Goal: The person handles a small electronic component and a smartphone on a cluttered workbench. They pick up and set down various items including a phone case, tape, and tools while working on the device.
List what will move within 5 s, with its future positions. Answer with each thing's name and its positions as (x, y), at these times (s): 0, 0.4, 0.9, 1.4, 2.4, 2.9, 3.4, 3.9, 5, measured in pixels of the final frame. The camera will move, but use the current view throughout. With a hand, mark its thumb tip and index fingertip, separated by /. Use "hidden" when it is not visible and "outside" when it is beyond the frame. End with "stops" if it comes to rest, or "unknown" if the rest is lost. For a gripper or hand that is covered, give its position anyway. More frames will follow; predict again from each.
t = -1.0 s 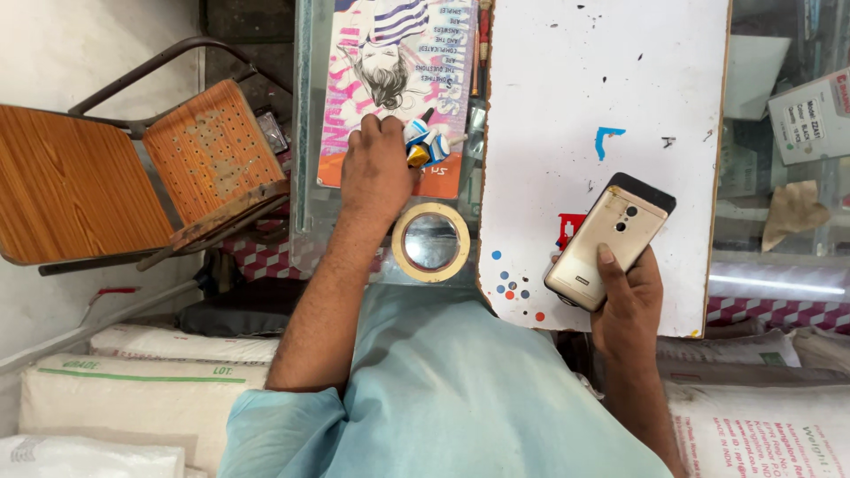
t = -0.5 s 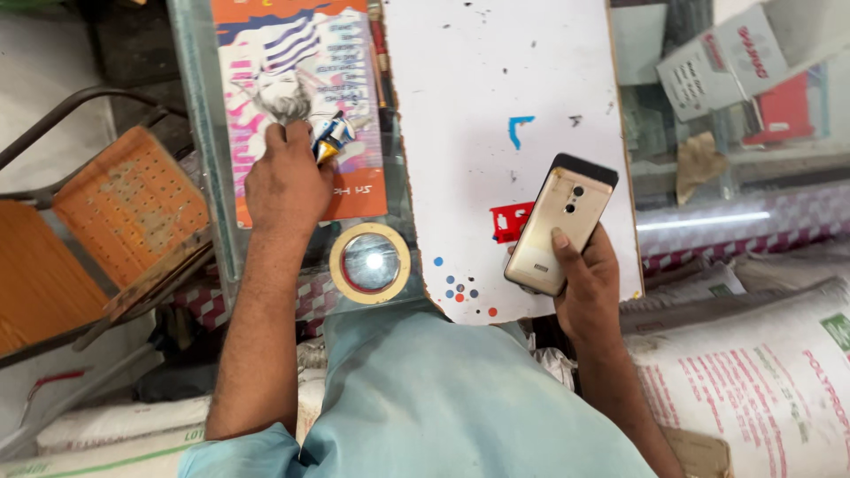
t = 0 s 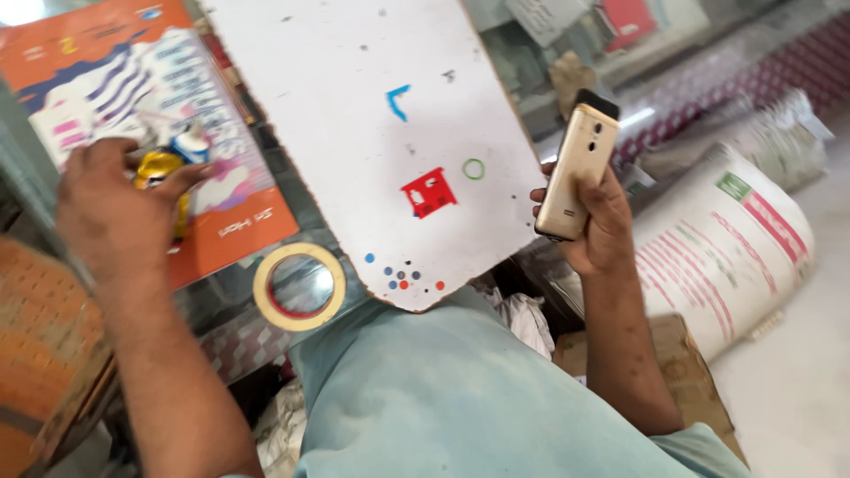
gold smartphone with black backing: (578, 166) (638, 198) (575, 243) (551, 224) hidden hidden hidden hidden hidden
left hand: (205, 176)/(133, 156) (187, 192)/(125, 175) (171, 212)/(96, 229) (205, 180)/(145, 189) (721, 120)/(712, 110) (624, 154)/(591, 150) (566, 156)/(553, 165) (548, 157)/(540, 163) (606, 141)/(586, 136)
right hand: (593, 177)/(574, 157) (646, 196)/(644, 183) (564, 239)/(572, 237) (550, 228)/(554, 217) (594, 166)/(591, 164) (613, 161)/(612, 147) (638, 133)/(630, 131) (618, 133)/(614, 125) (644, 133)/(642, 130)

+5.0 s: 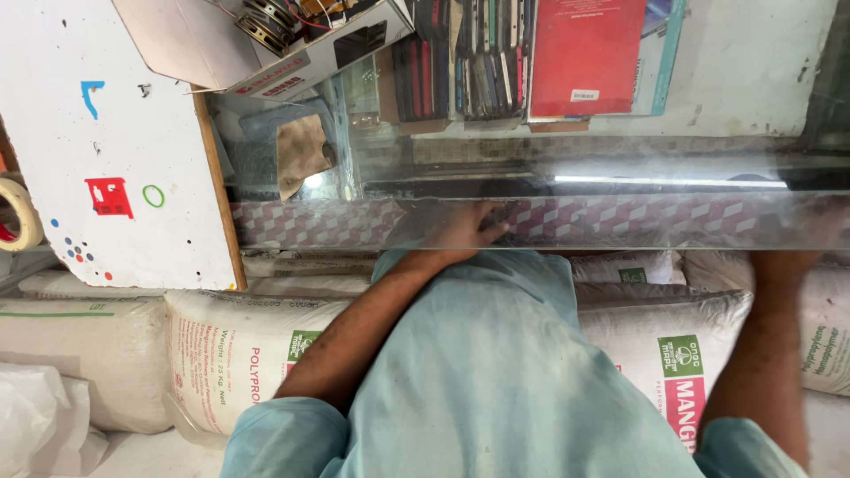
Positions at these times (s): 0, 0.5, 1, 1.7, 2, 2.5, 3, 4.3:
gold smartphone with black backing: hidden (514, 227) (455, 176) (545, 168) (577, 134) (633, 109) (595, 75) hidden
left hand: (507, 227)/(503, 204) (499, 235)/(494, 205) (444, 185)/(448, 158) (457, 227)/(457, 216) (444, 237)/(444, 226) (415, 235)/(412, 222) (402, 240)/(399, 231) (407, 232)/(405, 223)
right hand: (684, 230)/(684, 224) (520, 241)/(527, 230) (480, 192)/(483, 180) (540, 197)/(552, 190) (558, 154)/(571, 151) (630, 119)/(638, 109) (576, 84)/(609, 82) (557, 48)/(575, 9)

